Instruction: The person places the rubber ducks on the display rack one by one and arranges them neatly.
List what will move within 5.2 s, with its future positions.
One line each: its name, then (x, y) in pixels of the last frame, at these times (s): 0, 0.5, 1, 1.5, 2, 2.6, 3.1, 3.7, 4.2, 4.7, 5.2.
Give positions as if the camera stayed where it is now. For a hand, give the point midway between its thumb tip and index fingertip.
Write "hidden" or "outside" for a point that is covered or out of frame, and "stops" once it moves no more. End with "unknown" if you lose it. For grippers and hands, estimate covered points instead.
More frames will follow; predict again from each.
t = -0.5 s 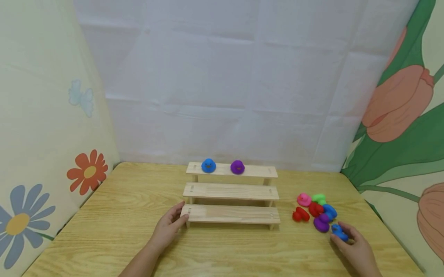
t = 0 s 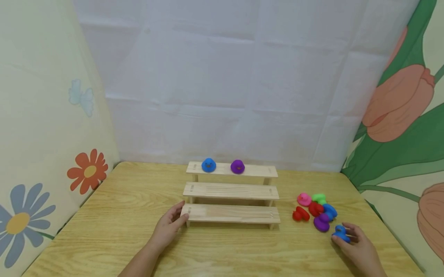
blue rubber duck: (341, 234) (342, 235) (341, 227) (331, 214) (319, 198) (302, 183) (289, 173) (277, 168) (270, 166) (264, 167) (263, 167)
right hand: (320, 225) (321, 227) (322, 219) (314, 209) (301, 195) (285, 179) (273, 171) (261, 166) (254, 165) (248, 165) (247, 166)

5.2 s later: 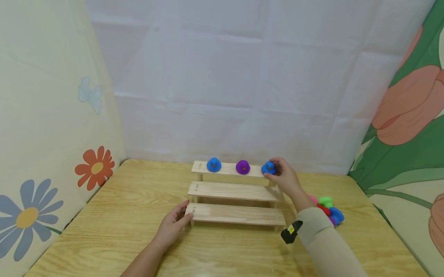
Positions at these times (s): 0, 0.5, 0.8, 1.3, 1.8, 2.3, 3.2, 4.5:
right hand: (252, 167) (253, 167) (253, 167) (253, 166) (255, 166) (267, 171) (301, 188) (313, 214)

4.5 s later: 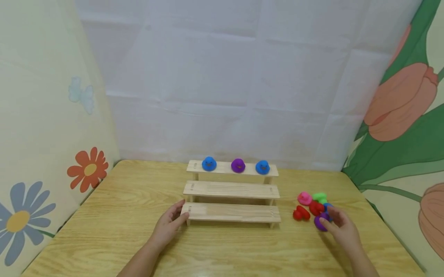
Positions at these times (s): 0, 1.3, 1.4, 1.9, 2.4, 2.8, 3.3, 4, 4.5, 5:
right hand: (307, 210) (307, 215) (308, 216) (307, 217) (305, 218) (303, 220) (300, 219) (303, 221) (301, 221) (298, 222)

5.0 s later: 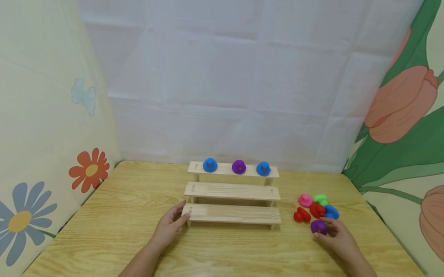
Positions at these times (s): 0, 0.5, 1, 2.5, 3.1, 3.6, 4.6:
purple rubber duck: (318, 227) (318, 227) (318, 223) (300, 201) (284, 194) (272, 192) (251, 189)
right hand: (299, 224) (299, 223) (299, 220) (284, 198) (269, 191) (258, 189) (236, 186)

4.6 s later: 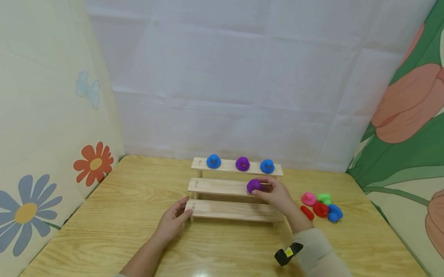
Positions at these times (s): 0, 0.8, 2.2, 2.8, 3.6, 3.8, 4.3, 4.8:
purple rubber duck: (254, 186) (238, 184) (212, 183) stops
right hand: (239, 183) (222, 181) (195, 181) (194, 180) (195, 179) (196, 178) (209, 180) (226, 183)

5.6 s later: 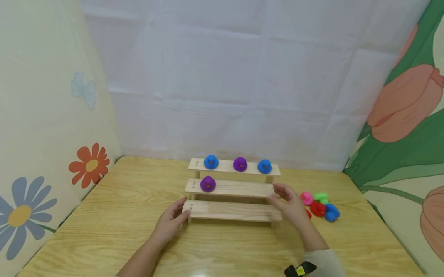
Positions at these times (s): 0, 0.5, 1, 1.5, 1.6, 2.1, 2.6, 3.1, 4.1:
right hand: (256, 189) (270, 193) (280, 200) (282, 202) (282, 203) (284, 204) (285, 204) (288, 203) (289, 202)

